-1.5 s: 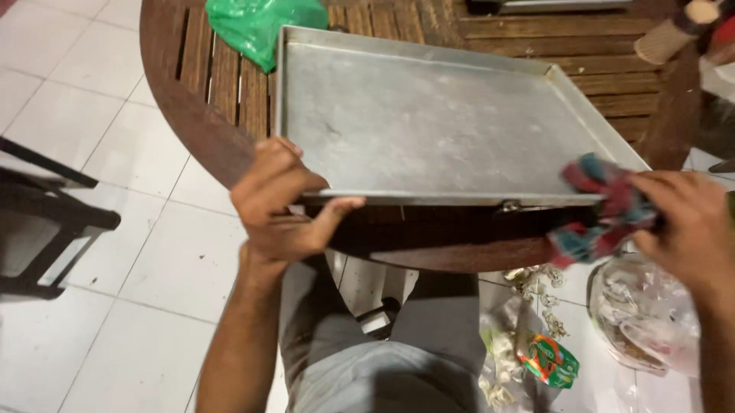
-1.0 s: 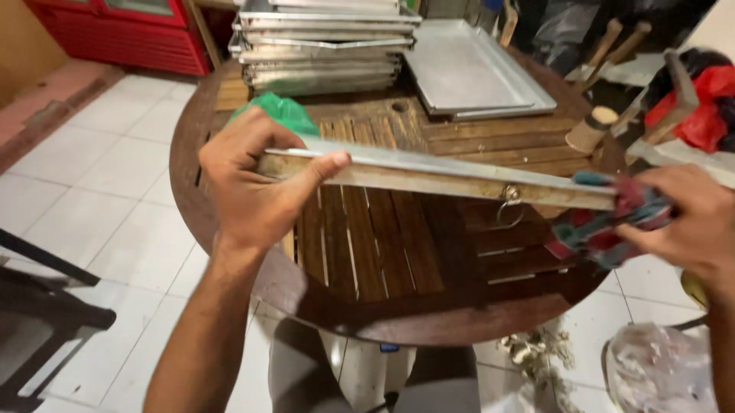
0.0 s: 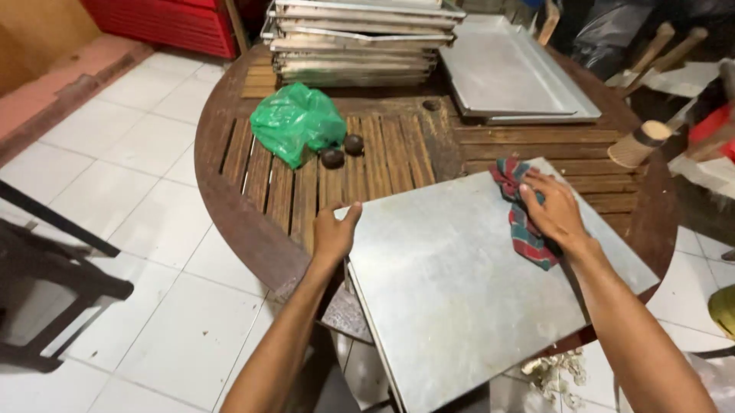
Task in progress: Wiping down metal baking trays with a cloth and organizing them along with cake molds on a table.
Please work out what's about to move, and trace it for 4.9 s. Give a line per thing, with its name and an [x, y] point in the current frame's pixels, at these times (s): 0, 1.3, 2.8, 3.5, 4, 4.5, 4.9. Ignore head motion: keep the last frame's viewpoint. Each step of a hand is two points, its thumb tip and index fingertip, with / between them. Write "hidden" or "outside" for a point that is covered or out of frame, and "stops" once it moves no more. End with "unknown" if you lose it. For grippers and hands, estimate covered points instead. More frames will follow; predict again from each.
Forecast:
large rectangular metal baking tray: [482, 275] [488, 256] [473, 259] [444, 252] [444, 251] [448, 245] [450, 244]
red and teal checked cloth: [524, 212] [449, 243] [424, 304] [511, 269] [508, 275] [436, 298] [435, 298]
left hand: [356, 204]/[347, 208] [345, 202]/[349, 199] [326, 193]/[331, 190] [393, 372]/[358, 266] [396, 365]/[363, 272] [400, 360]/[368, 269] [400, 359]/[369, 269]
right hand: [522, 186]/[520, 178] [431, 234]/[415, 214] [405, 303]/[394, 282] [496, 257]/[498, 237] [512, 268]/[510, 252] [425, 299]/[421, 281] [426, 298]/[423, 281]

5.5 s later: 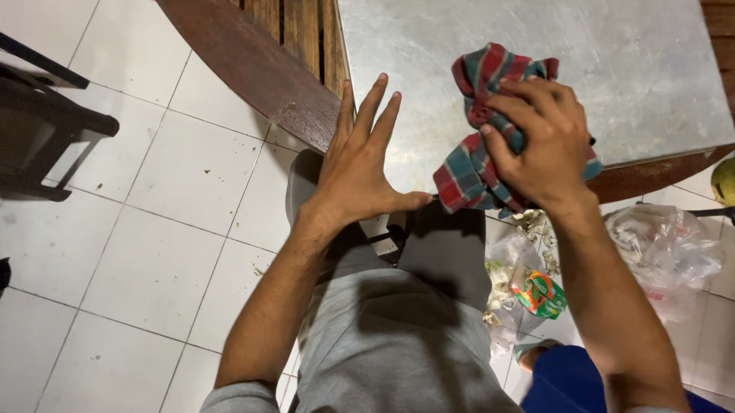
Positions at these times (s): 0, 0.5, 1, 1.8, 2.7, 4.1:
large rectangular metal baking tray: [523, 57] [524, 59] [525, 59] [530, 58] [532, 53] [538, 58]
red and teal checked cloth: [496, 128] [490, 131] [489, 131] [586, 107] [516, 120] [571, 99]
left hand: [428, 201]/[397, 91] [427, 202]/[397, 91] [427, 202]/[397, 92] [406, 183]/[376, 79] [420, 179]/[381, 77] [432, 175]/[390, 78]
right hand: [486, 124]/[489, 98] [480, 128]/[483, 103] [481, 128]/[486, 104] [594, 93]/[599, 75] [518, 113]/[517, 88] [588, 90]/[584, 68]

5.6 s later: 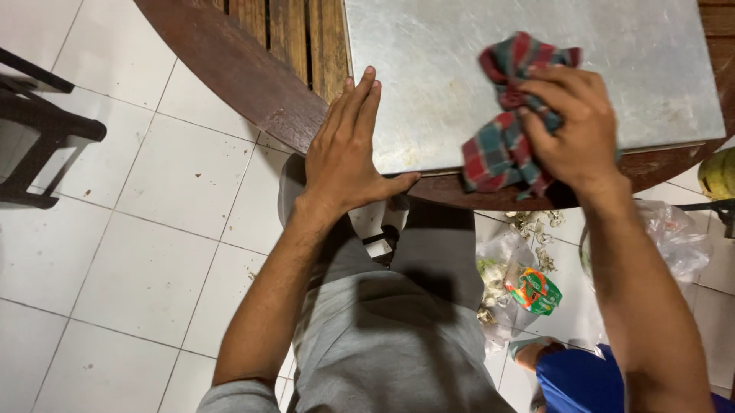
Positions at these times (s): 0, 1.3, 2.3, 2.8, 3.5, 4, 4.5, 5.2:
large rectangular metal baking tray: [528, 57] [539, 28] [530, 21] [517, 31] [514, 42] outside outside outside
red and teal checked cloth: [517, 115] [503, 100] [627, 74] [631, 102] [670, 112] [654, 124] outside outside
left hand: [419, 178]/[374, 83] [462, 183]/[414, 69] [412, 160]/[380, 44] [411, 161]/[381, 44] [392, 30]/outside outside outside [345, 21]/[306, 26]
right hand: [525, 109]/[523, 83] [485, 106]/[488, 78] [623, 68]/[626, 37] [651, 96]/[658, 69] [711, 69]/[726, 50] outside/[724, 83] outside outside

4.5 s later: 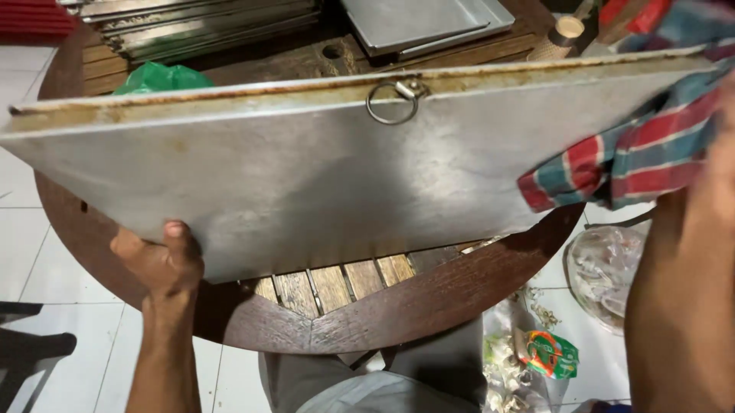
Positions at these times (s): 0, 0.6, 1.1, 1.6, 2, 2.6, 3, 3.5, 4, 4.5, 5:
large rectangular metal baking tray: [379, 172] [365, 179] [410, 167] [429, 146] [426, 99] [402, 49] [411, 58] [477, 7] [510, 67] [493, 20] outside
red and teal checked cloth: [632, 143] [541, 129] [582, 213] [603, 154] [595, 137] [545, 135] [546, 143] hidden hidden hidden hidden
left hand: [175, 225]/[168, 211] [240, 236]/[218, 239] [229, 221]/[203, 206] [192, 90]/[265, 63] [328, 141]/[289, 89] [298, 71]/[277, 43] [315, 65]/[311, 26] outside outside outside outside
right hand: [733, 75]/[699, 53] [611, 68]/[631, 20] [666, 166]/[670, 135] [624, 210]/[599, 159] [680, 111]/[663, 140] [564, 146]/[546, 147] [557, 109]/[554, 109] [571, 30]/outside [593, 90]/[619, 72] [574, 21]/[604, 2] outside

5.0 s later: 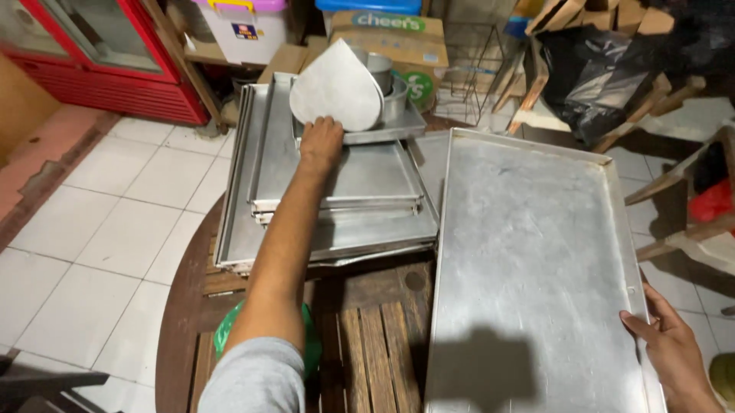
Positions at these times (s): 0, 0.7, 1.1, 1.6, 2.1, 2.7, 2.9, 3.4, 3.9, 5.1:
large rectangular metal baking tray: [534, 275] [524, 243] [529, 238] [532, 238] [510, 237] [457, 236] [423, 225] [368, 235] [334, 211] [320, 234]
square metal pan with heart-shaped and round cake molds: [354, 98] [344, 109] [333, 118] [322, 141] [312, 132] [266, 113] [260, 110] [244, 105] [252, 95] [268, 125]
left hand: [336, 134]/[337, 132] [338, 166]/[336, 160] [331, 177]/[330, 170] [321, 203]/[317, 196] [315, 198]/[307, 195] [290, 188]/[280, 185] [285, 191]/[276, 188] [270, 186]/[261, 185] [269, 189]/[260, 186] [268, 214]/[266, 206]
right hand: [621, 314]/[638, 284] [603, 278]/[626, 254] [606, 271]/[639, 248] [616, 268]/[647, 242] [591, 250]/[612, 217] [538, 216]/[539, 185] [494, 202]/[507, 172] [431, 200]/[437, 168] [396, 163]/[399, 143] [402, 150]/[405, 124]

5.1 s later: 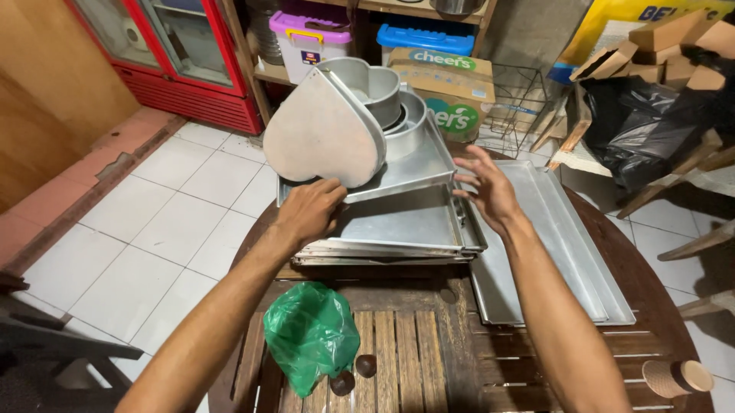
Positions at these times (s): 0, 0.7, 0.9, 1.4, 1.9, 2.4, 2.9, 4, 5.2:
large rectangular metal baking tray: [390, 224] [390, 224] [390, 224] [390, 224] [388, 207] [390, 191] [385, 192] [390, 190] [376, 238]
square metal pan with heart-shaped and round cake molds: [354, 135] [356, 162] [356, 161] [362, 153] [371, 137] [380, 129] [381, 128] [386, 121] [377, 141]
left hand: [337, 210]/[337, 204] [343, 220]/[337, 217] [346, 215]/[330, 210] [345, 205]/[336, 198] [346, 188]/[347, 174] [356, 173]/[349, 161] [347, 169]/[334, 156] [327, 161]/[329, 155] [310, 208]/[306, 192]
right hand: [460, 169]/[464, 148] [437, 207]/[436, 183] [436, 204]/[437, 179] [429, 214]/[426, 197] [441, 242]/[436, 240] [439, 222]/[434, 211] [432, 207]/[436, 216] [460, 221]/[458, 222] [464, 280]/[470, 260]

